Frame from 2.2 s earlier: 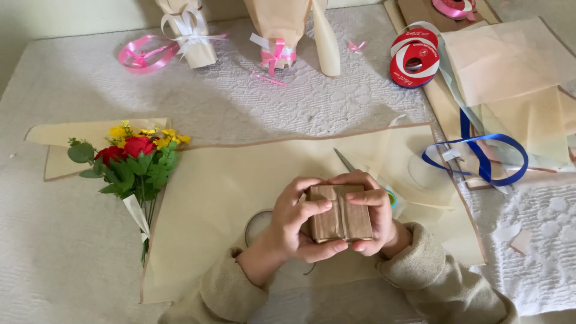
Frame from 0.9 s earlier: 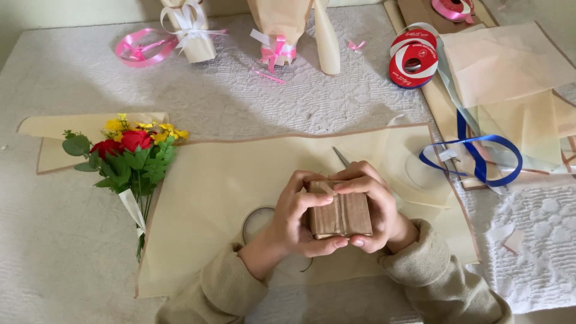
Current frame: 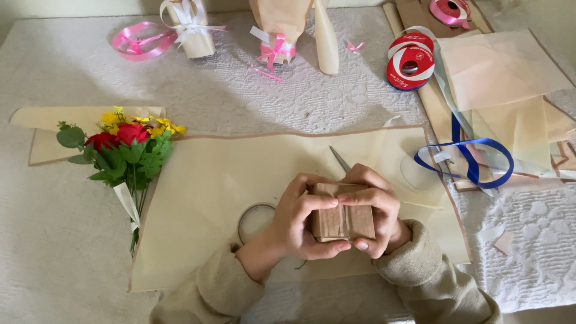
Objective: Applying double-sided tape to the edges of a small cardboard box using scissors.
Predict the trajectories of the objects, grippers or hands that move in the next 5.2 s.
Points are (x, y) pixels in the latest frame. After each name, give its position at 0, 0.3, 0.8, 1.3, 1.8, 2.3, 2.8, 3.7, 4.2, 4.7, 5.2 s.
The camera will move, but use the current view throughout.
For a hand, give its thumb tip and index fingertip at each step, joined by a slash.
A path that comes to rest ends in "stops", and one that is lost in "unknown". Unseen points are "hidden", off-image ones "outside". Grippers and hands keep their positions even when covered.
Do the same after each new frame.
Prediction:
small brown cardboard box: (342, 212) (336, 205) (355, 179) (321, 190) (320, 218) (322, 226) (321, 215) (320, 217) (325, 215) (332, 211) (346, 253)
roll of clear tape: (260, 226) (260, 226) (260, 226) (260, 226) (260, 226) (260, 226) (260, 226) (260, 226) (260, 226) (265, 228) (280, 238)
left hand: (349, 245)/(334, 203) (342, 240)/(328, 195) (318, 241)/(309, 160) (327, 237)/(305, 181) (310, 202)/(312, 194) (323, 222)/(312, 212) (314, 212)/(312, 198) (320, 248)/(319, 207) (331, 247)/(328, 203) (277, 263)/(279, 203) (294, 279)/(295, 205)
right hand: (353, 249)/(336, 200) (340, 242)/(345, 188) (397, 146)/(375, 136) (344, 154)/(333, 146) (361, 279)/(361, 227) (335, 268)/(342, 240) (340, 260)/(344, 220) (337, 257)/(339, 219) (333, 251)/(342, 213) (340, 243)/(358, 207) (382, 246)/(397, 194)

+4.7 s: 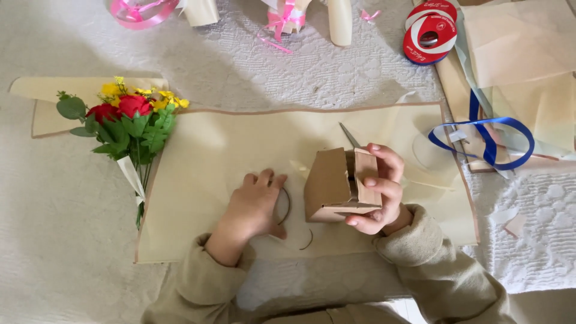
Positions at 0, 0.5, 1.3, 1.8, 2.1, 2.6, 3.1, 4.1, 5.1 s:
small brown cardboard box: (342, 185) (351, 219) stops
roll of clear tape: (270, 204) (287, 212) (375, 208) (384, 218) (372, 216) (373, 216) (369, 224) (361, 224) (357, 217)
left hand: (282, 238)/(284, 180) (301, 254)/(303, 178) (356, 232)/(396, 174) (362, 214)/(410, 213) (372, 217)/(416, 224) (360, 214)/(409, 219) (354, 242)/(415, 224) (380, 232)/(415, 223) (374, 229)/(402, 220)
right hand: (347, 220)/(368, 183) (393, 223)/(413, 169) (411, 235)/(385, 226) (420, 237)/(395, 233) (414, 231)/(364, 191) (407, 242)/(389, 243) (398, 242)/(391, 251) (387, 236)/(392, 247) (392, 225)/(364, 210)

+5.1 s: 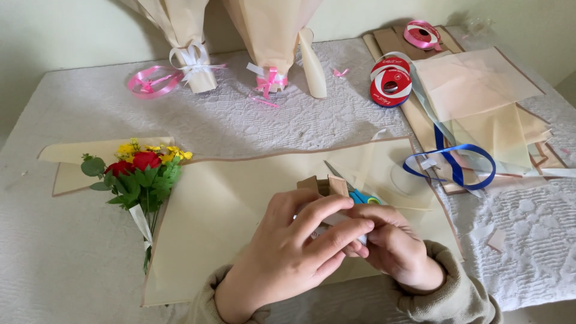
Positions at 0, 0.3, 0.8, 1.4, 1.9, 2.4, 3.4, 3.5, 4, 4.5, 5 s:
small brown cardboard box: (324, 192) (324, 192) (324, 192) (324, 192) (324, 192) (324, 192) (324, 192) (324, 192) (324, 192) (324, 192) (316, 212)
roll of clear tape: (333, 227) (334, 228) (333, 227) (319, 237) (315, 234) (313, 257) (320, 308) (333, 313) (335, 310) (334, 307) (323, 293)
left hand: (348, 236)/(364, 223) (349, 238)/(365, 223) (348, 238)/(365, 224) (340, 254)/(337, 202) (339, 265)/(326, 204) (342, 297)/(328, 217) (344, 313)/(337, 274) (354, 309)/(345, 286) outside/(356, 266) (344, 323)/(342, 267) (346, 303)/(311, 206)
right hand: (369, 237)/(342, 224) (370, 239)/(359, 239) (367, 240)/(371, 247) (358, 227)/(344, 210) (350, 230)/(346, 222) (354, 248)/(351, 241) (357, 262)/(368, 260) (354, 246)/(364, 247) (358, 233)/(366, 236) (353, 199)/(364, 203) (332, 182)/(339, 190)

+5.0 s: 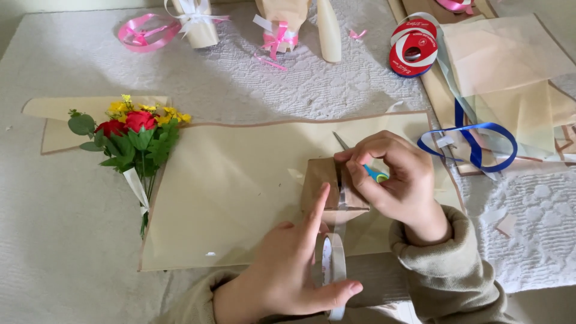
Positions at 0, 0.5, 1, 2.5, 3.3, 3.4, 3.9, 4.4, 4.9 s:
small brown cardboard box: (335, 191) (336, 188) (331, 185) (328, 187) (301, 145) (297, 144) (281, 144) (299, 153) (336, 213)
roll of clear tape: (334, 276) (336, 262) (324, 265) (323, 262) (307, 208) (306, 207) (283, 220) (294, 239) (313, 245)
left hand: (358, 287)/(325, 182) (363, 267)/(329, 190) (351, 277)/(328, 193) (343, 273)/(330, 186) (322, 208)/(287, 118) (317, 210)/(280, 123) (303, 212)/(282, 171) (314, 249)/(304, 179) (329, 259)/(335, 212)
right hand: (352, 158)/(360, 167) (352, 146)/(361, 156) (352, 161)/(363, 165) (351, 153)/(361, 157) (345, 150)/(351, 155) (338, 153)/(344, 159) (310, 173)/(317, 177) (345, 172)/(355, 177) (343, 166)/(354, 171)

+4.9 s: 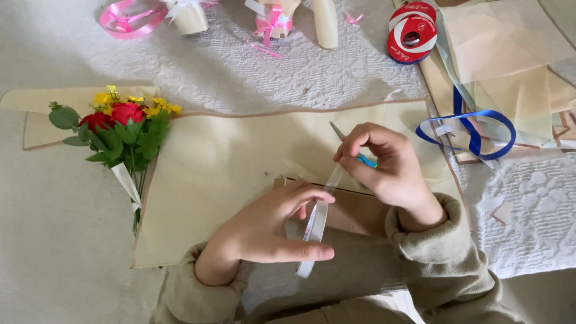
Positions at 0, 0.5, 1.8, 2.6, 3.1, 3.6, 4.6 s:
small brown cardboard box: (340, 207) (340, 207) (328, 165) (346, 173) (358, 173) (353, 183) (354, 191)
roll of clear tape: (312, 238) (319, 257) (305, 218) (323, 259) (336, 247) (350, 262) (367, 267)
left hand: (329, 254)/(334, 204) (341, 246)/(341, 219) (316, 223)/(316, 140) (307, 259)/(338, 166) (349, 240)/(359, 204) (367, 252)/(374, 226) (381, 258)/(396, 235)
right hand: (341, 156)/(354, 161) (371, 144)/(378, 147) (376, 136)/(377, 136) (365, 131)/(366, 132) (379, 132)/(385, 136) (373, 142)/(374, 143) (362, 146)/(364, 149)

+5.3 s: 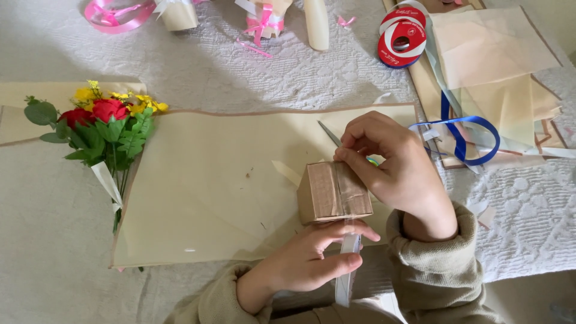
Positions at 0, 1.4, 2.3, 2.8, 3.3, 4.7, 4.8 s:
small brown cardboard box: (334, 193) (331, 159) (328, 150) (331, 140) (329, 138) (330, 137) (326, 125)
roll of clear tape: (347, 268) (335, 230) (336, 218) (338, 208) (331, 207) (332, 214) (330, 207)
blue-handled scissors: (353, 154) (353, 154) (353, 154) (364, 143) (377, 122) (398, 187) (395, 187)
large cream wrapping sheet with brown border: (283, 178) (280, 166) (278, 161) (278, 161) (281, 154) stops
left hand: (360, 256)/(376, 240) (338, 210)/(362, 204) (340, 193)/(361, 187) (342, 181)/(364, 179) (339, 178)/(359, 183) (344, 185)/(358, 192) (340, 177)/(353, 186)
right hand: (347, 150)/(345, 150) (367, 128)/(332, 130) (385, 143)/(372, 124) (362, 163)/(357, 138) (394, 145)/(380, 124) (425, 215)/(400, 198) (424, 217)/(399, 199)

